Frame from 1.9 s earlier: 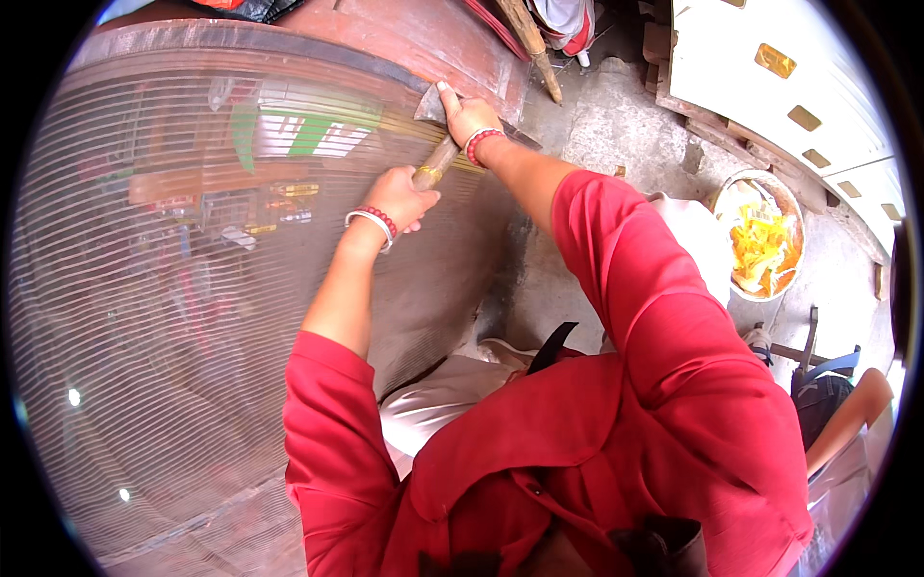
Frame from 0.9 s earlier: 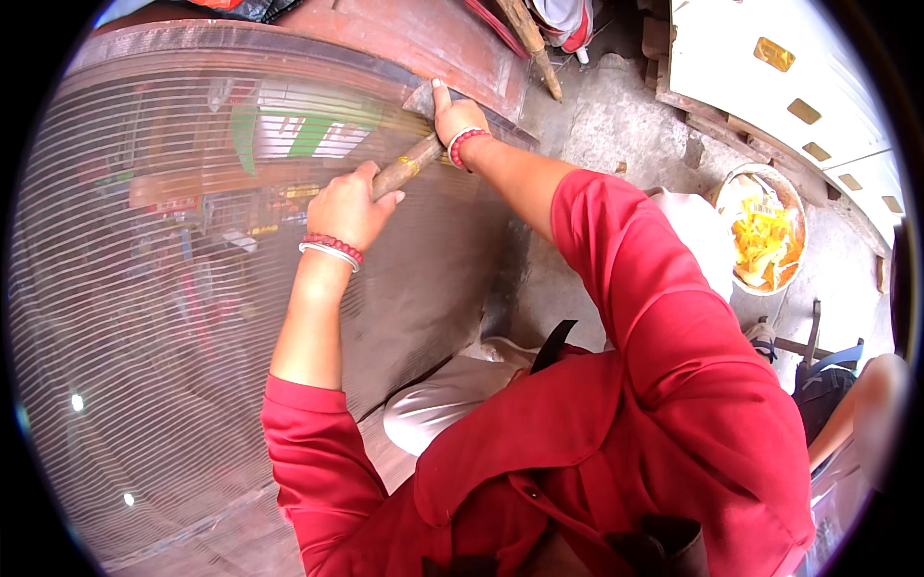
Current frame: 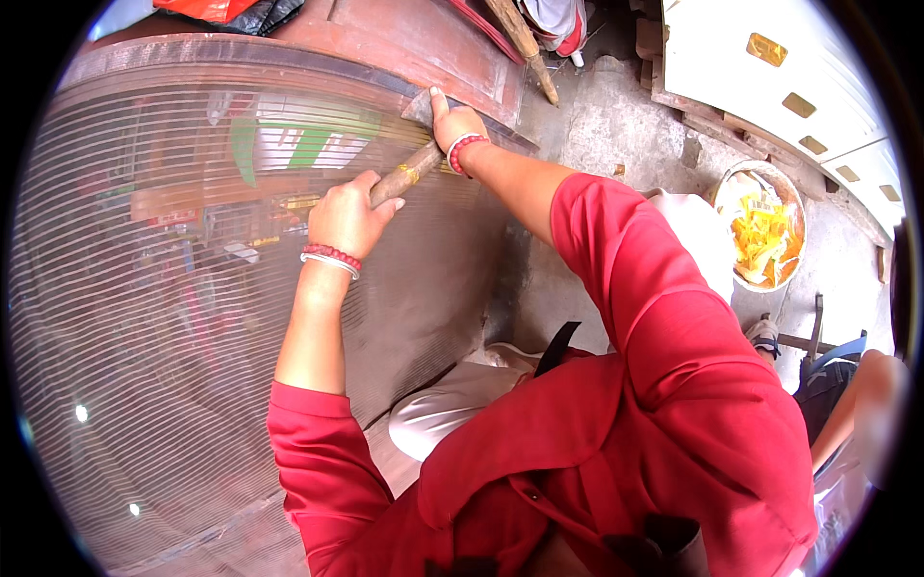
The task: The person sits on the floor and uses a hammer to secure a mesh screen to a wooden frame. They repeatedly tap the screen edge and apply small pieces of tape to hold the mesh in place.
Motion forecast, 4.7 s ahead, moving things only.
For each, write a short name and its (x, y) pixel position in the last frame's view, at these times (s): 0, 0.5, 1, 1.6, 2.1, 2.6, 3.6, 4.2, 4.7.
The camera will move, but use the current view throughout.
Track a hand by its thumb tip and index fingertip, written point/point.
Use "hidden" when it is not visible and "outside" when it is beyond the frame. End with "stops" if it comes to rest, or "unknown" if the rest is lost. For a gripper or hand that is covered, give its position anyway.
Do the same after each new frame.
wooden-handled hatchet: (414, 167) (422, 166) (430, 160) (424, 158) (500, 159) (555, 224) (560, 235) stops
brown striped mesh screen panel: (240, 277) (240, 277) (240, 277) (240, 277) (240, 277) (251, 232) (241, 265) (248, 268) (264, 227)
left hand: (399, 204)/(375, 185) (410, 204)/(388, 188) (407, 203)/(407, 201) (417, 199)/(409, 198) (408, 124)/(405, 119) (382, 78)/(388, 69) (386, 73)/(390, 69) stops
right hand: (437, 91)/(448, 123) (435, 88)/(450, 118) (439, 84)/(451, 118) (438, 82)/(443, 113) (482, 95)/(498, 118) (522, 182)/(549, 189) (421, 90)/(427, 83) (418, 91)/(427, 87) (550, 187)/(551, 181)

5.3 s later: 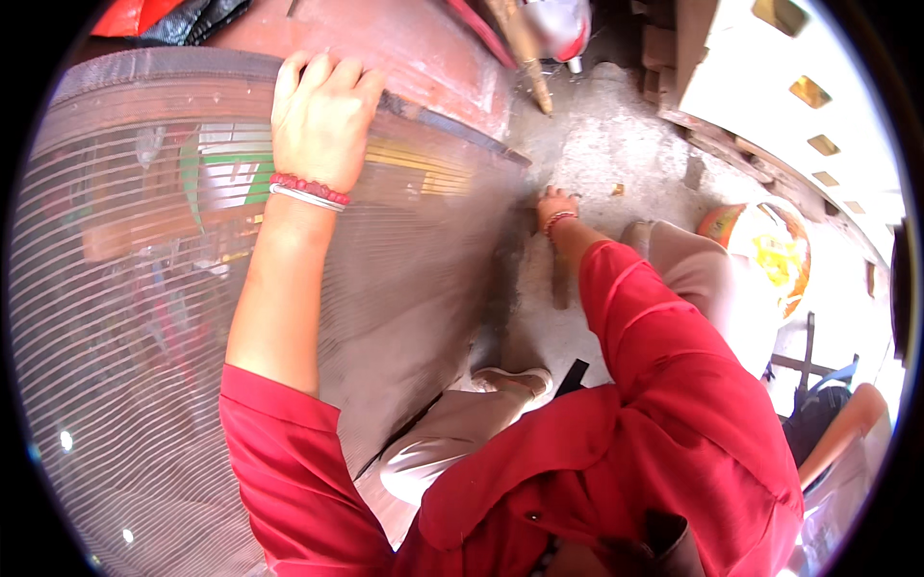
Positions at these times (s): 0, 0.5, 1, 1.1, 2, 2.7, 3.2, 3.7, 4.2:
brown striped mesh screen panel: (214, 288) (205, 418) (171, 465) (182, 484) (153, 460) (126, 339) (155, 310) (185, 367) (193, 363)
left hand: (356, 93)/(368, 81) (305, 174)/(301, 172) (509, 199)/(508, 169) (510, 235)/(511, 199) unknown
right hand: (540, 212)/(539, 201) (358, 304)/(355, 281) outside outside (429, 103)/(433, 115) (452, 117)/(455, 121) (448, 111)/(449, 102) (422, 116)/(432, 108) (426, 110)/(432, 107)

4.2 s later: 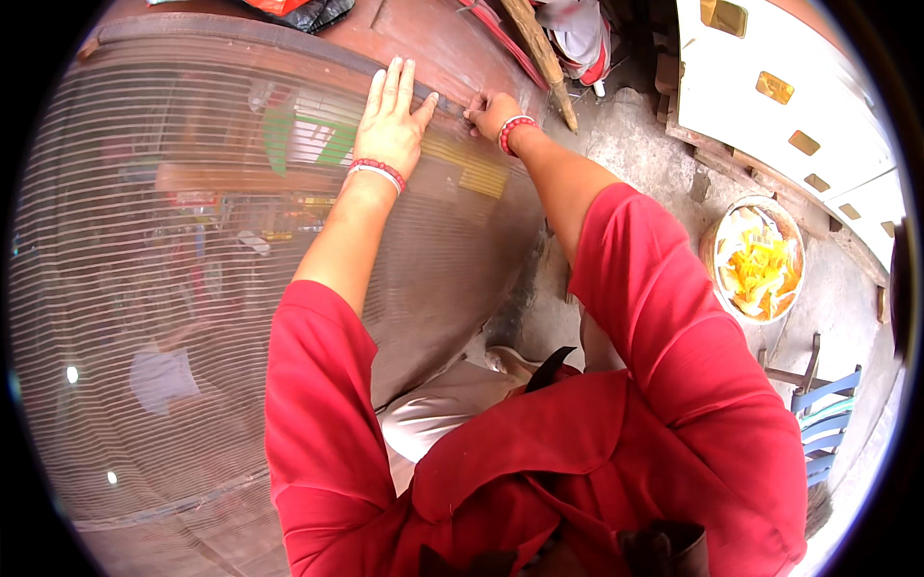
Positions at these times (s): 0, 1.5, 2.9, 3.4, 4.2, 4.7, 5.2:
brown striped mesh screen panel: (248, 268) (274, 300) (283, 310) (283, 317) stops
left hand: (408, 120)/(435, 92) (483, 284)/(478, 253) (524, 324)/(522, 312) stops
right hand: (467, 114)/(472, 112) (470, 84)/(476, 84) (492, 63)/(492, 63) stops

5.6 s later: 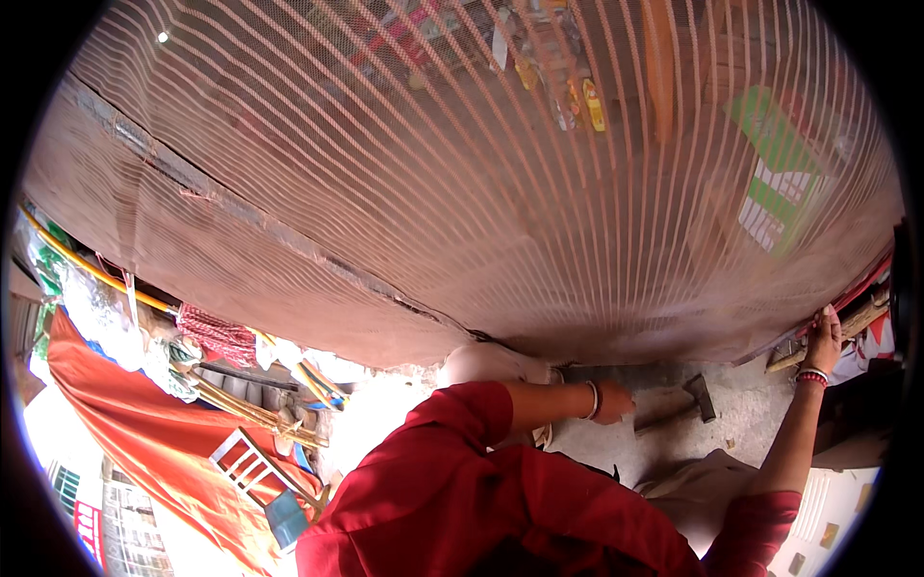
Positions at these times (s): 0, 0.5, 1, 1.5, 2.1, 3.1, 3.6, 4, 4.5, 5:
brown striped mesh screen panel: (498, 136) (498, 136) (519, 133) (574, 140) (510, 130) (500, 135) (498, 136) (492, 138) (540, 127) (607, 109)
left hand: (615, 419)/(621, 411) (616, 420)/(621, 411) (614, 421)/(623, 414) (607, 419)/(619, 412) (611, 420)/(618, 411) (613, 422)/(622, 413) (614, 422)/(622, 414) (612, 422)/(619, 413) (602, 415)/(614, 409) (756, 364)/(786, 357)
right hand: (828, 310)/(824, 303) (828, 308)/(825, 301) (825, 311)/(823, 307) (819, 302)/(819, 300) (826, 311)/(823, 306) (826, 312)/(823, 305) (827, 310)/(824, 303) (825, 307)/(822, 300) (813, 292)/(812, 291) (812, 285)/(811, 286)

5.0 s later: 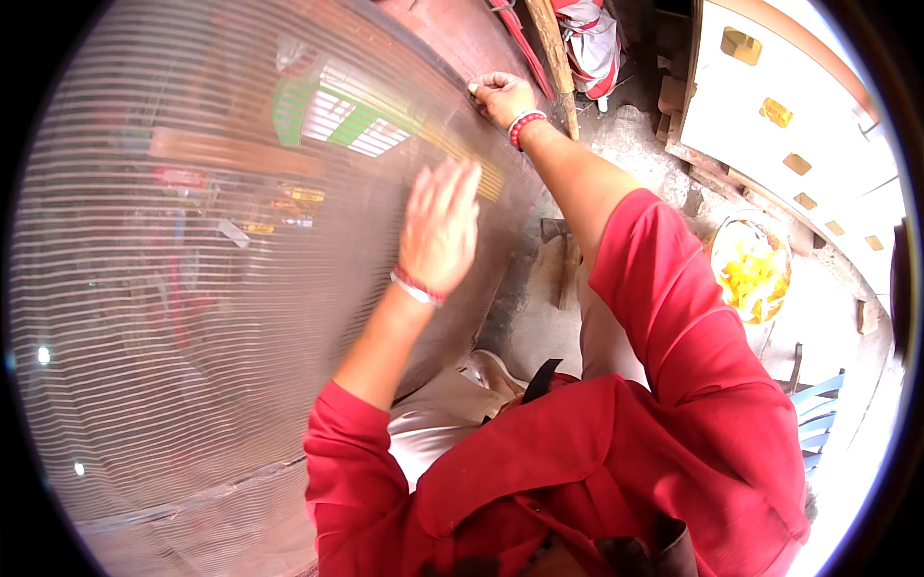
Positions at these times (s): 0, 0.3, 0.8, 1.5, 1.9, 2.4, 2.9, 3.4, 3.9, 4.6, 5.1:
wooden-handled hatchet: (567, 257) (567, 257) (567, 257) (567, 257) (567, 257) (567, 257) (567, 257) (569, 259) (569, 260) (527, 174) (514, 163)
brown striped mesh screen panel: (238, 257) (230, 251) (229, 244) (240, 238) (244, 240) (244, 241) (255, 247) (281, 205) (287, 193) (279, 208) (279, 202)
left hand: (471, 207)/(476, 169) (450, 109)/(456, 68) (453, 87)/(453, 77) (445, 106)/(460, 82) (449, 107)/(464, 86) (449, 108)/(461, 86) (456, 92)/(460, 79) (454, 97)/(465, 87) stops
right hand: (469, 85)/(471, 86) (466, 92)/(469, 91) (466, 88)/(469, 87) (469, 94)/(471, 88) (469, 101)/(469, 98) (467, 98)/(467, 98) (551, 118)/(555, 121) (565, 266)/(572, 263) (574, 251)/(575, 251) (507, 165)/(512, 164) (489, 145)/(498, 146)

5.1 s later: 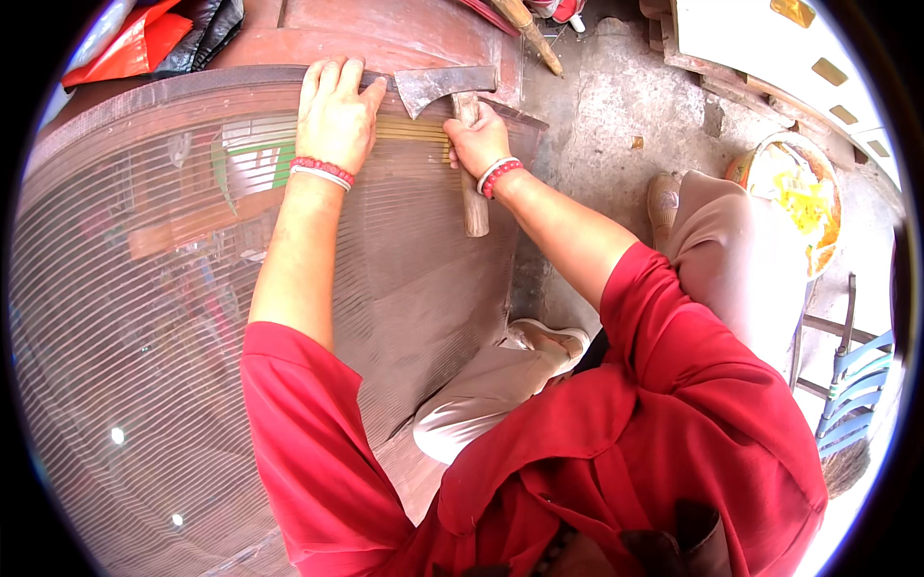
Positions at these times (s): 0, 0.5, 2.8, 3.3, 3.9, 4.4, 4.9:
wooden-handled hatchet: (471, 144) (458, 147) (591, 207) stops
brown striped mesh screen panel: (243, 291) (244, 292) hidden hidden (261, 322) (268, 392) (268, 392)
small tacks: hidden hidden hidden hidden (489, 205) (452, 226) (443, 275)
right hand: (445, 122)/(457, 119) (430, 132)/(446, 124) (535, 187)/(530, 187) (542, 207)/(534, 205) (483, 199)/(482, 199) (436, 218)/(422, 208) (426, 267)/(427, 254)

